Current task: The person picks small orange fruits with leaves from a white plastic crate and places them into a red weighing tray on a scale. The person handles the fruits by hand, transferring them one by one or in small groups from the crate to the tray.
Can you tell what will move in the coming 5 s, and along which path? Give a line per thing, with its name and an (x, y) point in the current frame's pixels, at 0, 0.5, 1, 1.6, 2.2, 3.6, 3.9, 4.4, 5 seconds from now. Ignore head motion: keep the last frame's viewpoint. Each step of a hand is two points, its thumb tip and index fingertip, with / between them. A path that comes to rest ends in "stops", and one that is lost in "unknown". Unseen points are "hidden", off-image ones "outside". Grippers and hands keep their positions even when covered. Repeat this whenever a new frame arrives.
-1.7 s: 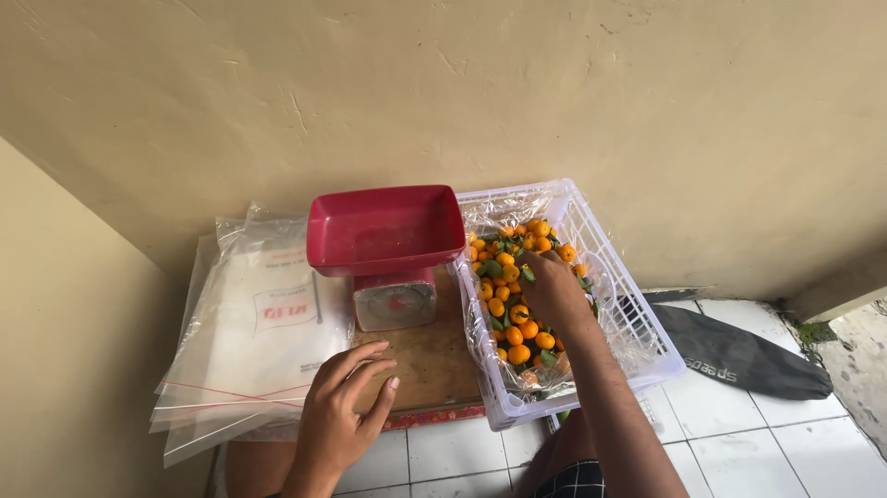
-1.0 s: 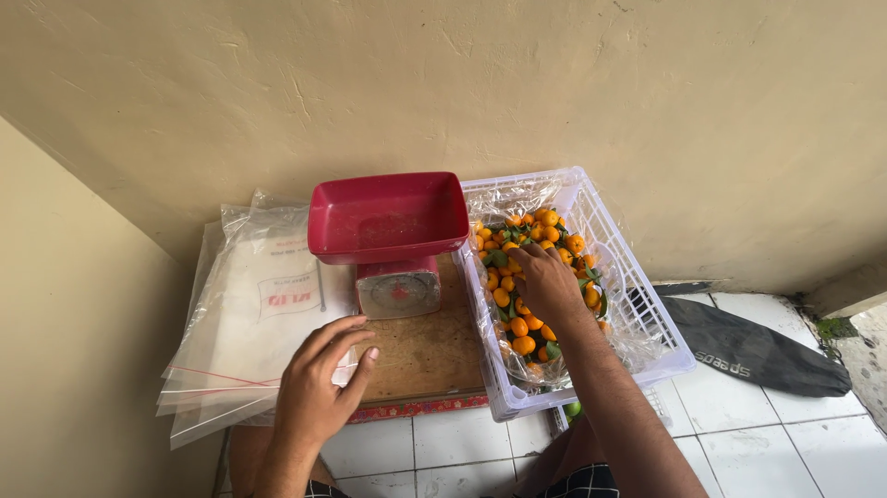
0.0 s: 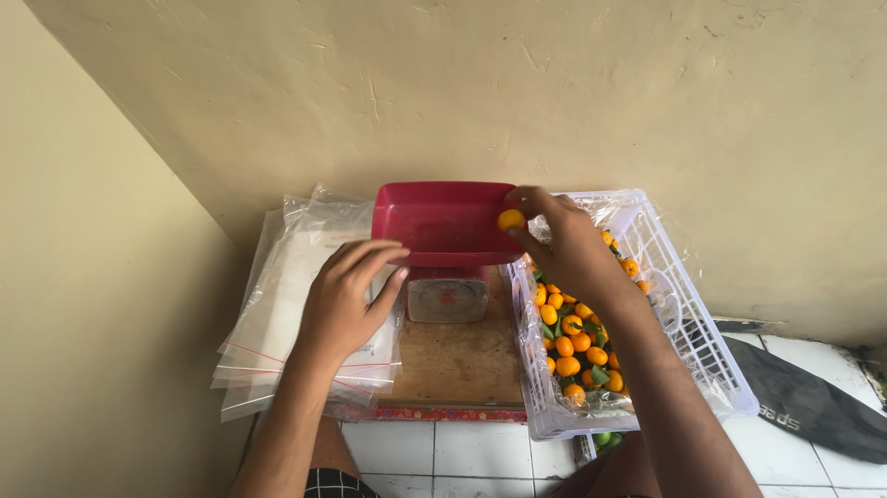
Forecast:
small orange fruit: (511, 220) (487, 247) (439, 214) stops
small orange fruit with upright leaf: hidden hidden hidden hidden (561, 228) (538, 221) (530, 225) (526, 229) (516, 232)
small orange fruit: hidden hidden hidden (566, 260) (569, 204) (572, 226) (565, 224) (563, 231) (556, 237)
left hand: (403, 269)/(407, 253) (409, 269)/(410, 252) (415, 267)/(416, 249) (410, 268)/(414, 249) (476, 239)/(481, 221) (551, 238)/(551, 212) (545, 244)/(543, 214) (543, 244)/(541, 219) (534, 249)/(535, 222)
right hand: (514, 232)/(509, 198) (491, 242)/(484, 240) (574, 246)/(566, 238) (563, 269)/(567, 253) (573, 204)/(571, 196) (555, 241)/(566, 206) (549, 242)/(553, 209) (546, 242)/(552, 212) (539, 251)/(538, 227)

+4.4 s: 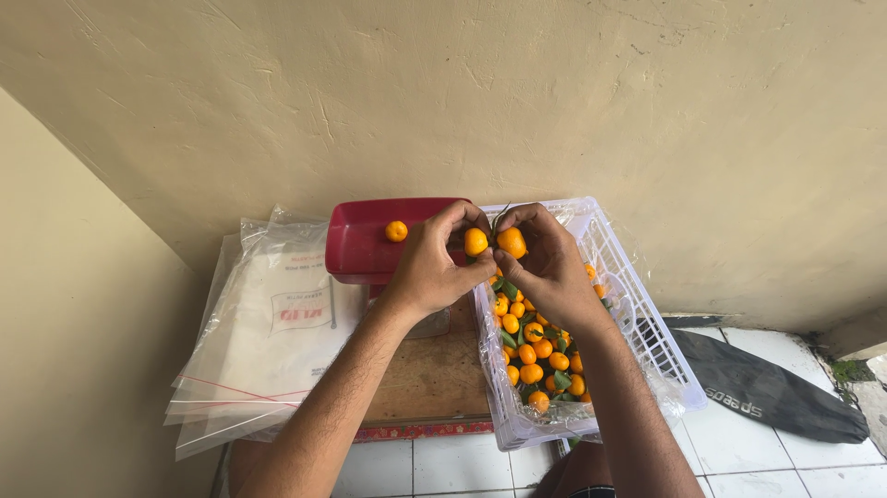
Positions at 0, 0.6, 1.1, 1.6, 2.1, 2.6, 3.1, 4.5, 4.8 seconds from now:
small orange fruit with upright leaf: (475, 242) (467, 246) (455, 244) (447, 242) (444, 245) (439, 241) (429, 230) (379, 221) (371, 221)
small orange fruit: (511, 242) (505, 248) (494, 244) (486, 244) (485, 246) (478, 244) (466, 239) (449, 216) (446, 220)
left hand: (493, 256)/(490, 232) (485, 261)/(485, 235) (473, 262)/(473, 237) (465, 261)/(465, 234) (464, 267)/(466, 236) (461, 262)/(459, 234) (455, 248)/(444, 222) (385, 231)/(388, 213) (380, 231)/(376, 214)
right hand: (496, 254)/(500, 225) (489, 263)/(487, 239) (478, 264)/(471, 243) (472, 260)/(463, 238) (471, 265)/(462, 241) (466, 265)/(457, 239) (450, 244)/(438, 232) (443, 229)/(436, 221) (439, 230)/(432, 218)

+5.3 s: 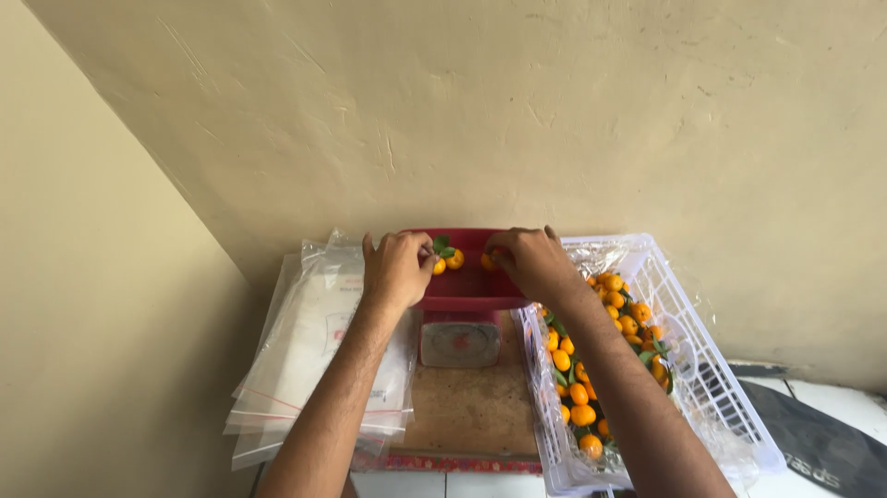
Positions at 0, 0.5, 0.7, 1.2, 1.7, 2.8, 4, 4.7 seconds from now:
small orange fruit with two leaves: hidden hidden hidden hidden hidden (622, 316) (485, 252) (478, 255)
left hand: (432, 262)/(431, 255) (430, 263)/(429, 252) (431, 260)/(432, 248) (584, 331)/(593, 312) (582, 378)/(584, 360) (604, 330)/(611, 291) (431, 274)/(441, 257) (430, 273)/(442, 250)
right hand: (497, 253)/(487, 249) (539, 258)/(525, 241) (589, 281)/(576, 262) (641, 340)/(629, 319) (628, 384)/(611, 357) (621, 325)/(611, 300) (482, 261)/(475, 246) (481, 262)/(471, 244)

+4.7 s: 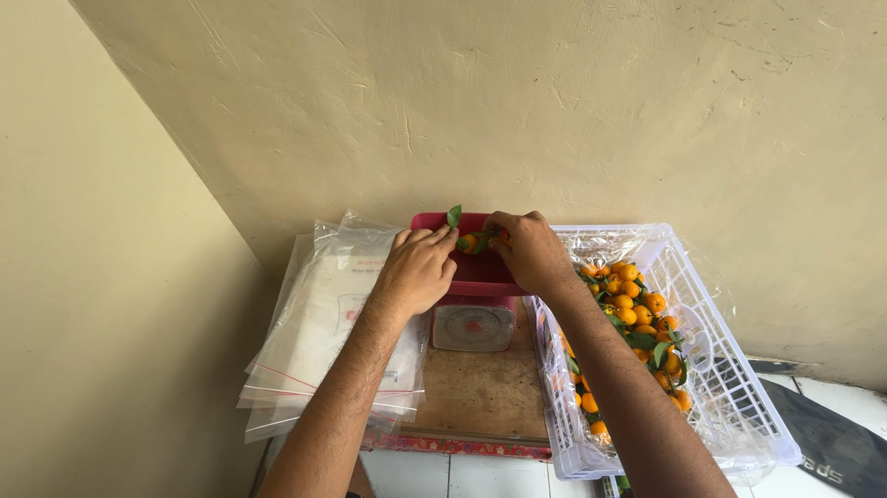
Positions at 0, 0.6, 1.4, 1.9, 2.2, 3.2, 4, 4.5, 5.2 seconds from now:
left hand: (447, 256)/(459, 234) (449, 256)/(459, 236) (449, 258)/(460, 236) (447, 260)/(457, 240) (446, 259)/(459, 237) (546, 312)/(566, 297) (614, 362)/(619, 342) (604, 375)/(609, 352) (604, 381)/(608, 354)
right hand: (498, 247)/(489, 228) (497, 246)/(486, 230) (491, 245)/(483, 227) (493, 250)/(483, 234) (501, 239)/(489, 218) (666, 342)/(662, 312) (666, 363)/(654, 344) (652, 380)/(647, 351) (643, 382)/(645, 352)

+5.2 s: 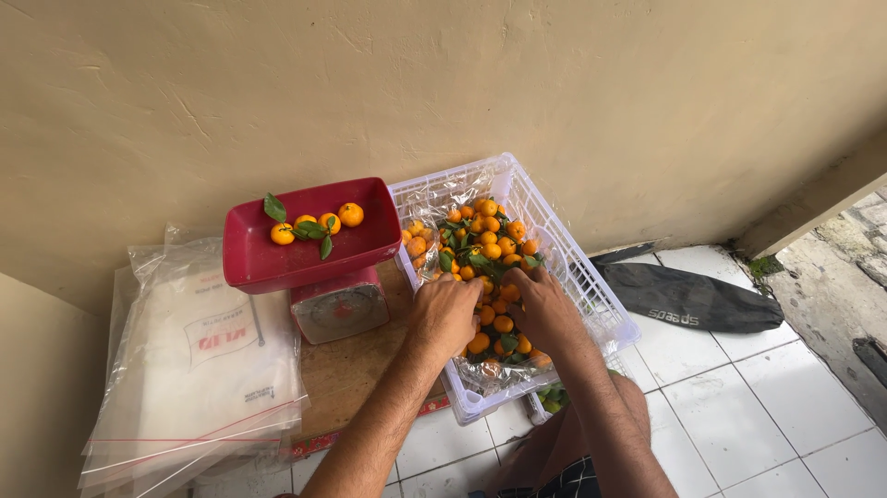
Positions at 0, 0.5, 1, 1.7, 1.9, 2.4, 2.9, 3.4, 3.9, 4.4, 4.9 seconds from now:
small orange fruit with stem: hidden hidden (479, 294) (295, 283) (233, 271) (214, 248) (239, 230) (264, 227) (251, 228) stops
small orange fruit: (509, 292) (510, 292) (525, 271) (407, 246) (353, 224) (364, 222) (365, 211) stops
left hand: (475, 320)/(474, 294) (471, 320)/(471, 305) (485, 309)/(486, 288) (326, 306)/(292, 269) (263, 284)/(235, 252) (232, 255)/(217, 230) (242, 244)/(233, 220) (262, 234)/(264, 218) (332, 251)/(330, 236) (471, 299)/(470, 293) (468, 300)/(469, 299)
right hand: (512, 308)/(508, 280) (512, 304)/(507, 284) (518, 278)/(511, 257) (403, 267)/(396, 235) (362, 240)/(347, 211) (367, 228)/(359, 213) (369, 213)/(359, 204) (382, 228)/(370, 201) (502, 289)/(494, 265) (501, 310)/(491, 296) (487, 294)/(476, 270)

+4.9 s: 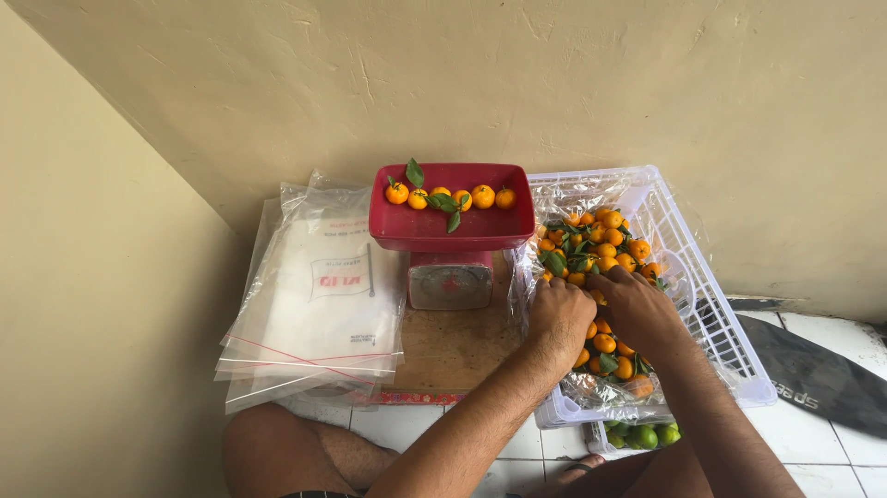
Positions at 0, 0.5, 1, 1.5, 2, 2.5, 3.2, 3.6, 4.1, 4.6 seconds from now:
small orange fruit with leaf: (596, 296) (535, 226) (477, 200) (465, 180) (476, 175) (491, 195) (507, 216) stops
small orange fruit: hidden (598, 219) (507, 205) (504, 214) (492, 218) stops
left hand: (572, 310)/(573, 309) (530, 241)/(541, 213) (469, 204)/(475, 189) (459, 198)/(468, 165) (471, 197)/(457, 151) (443, 212)/(452, 187) (443, 218)/(455, 203) (572, 323)/(583, 307) (580, 329)/(589, 319) (580, 332)/(591, 325)
right hand: (596, 309)/(590, 283) (594, 233)/(598, 198) (517, 219)/(505, 204) (510, 214)/(501, 200) (477, 167)/(468, 159) (485, 204)/(474, 190) (516, 208)/(509, 190) (628, 306)/(618, 284) (617, 336)/(600, 313) (612, 335)/(603, 300)

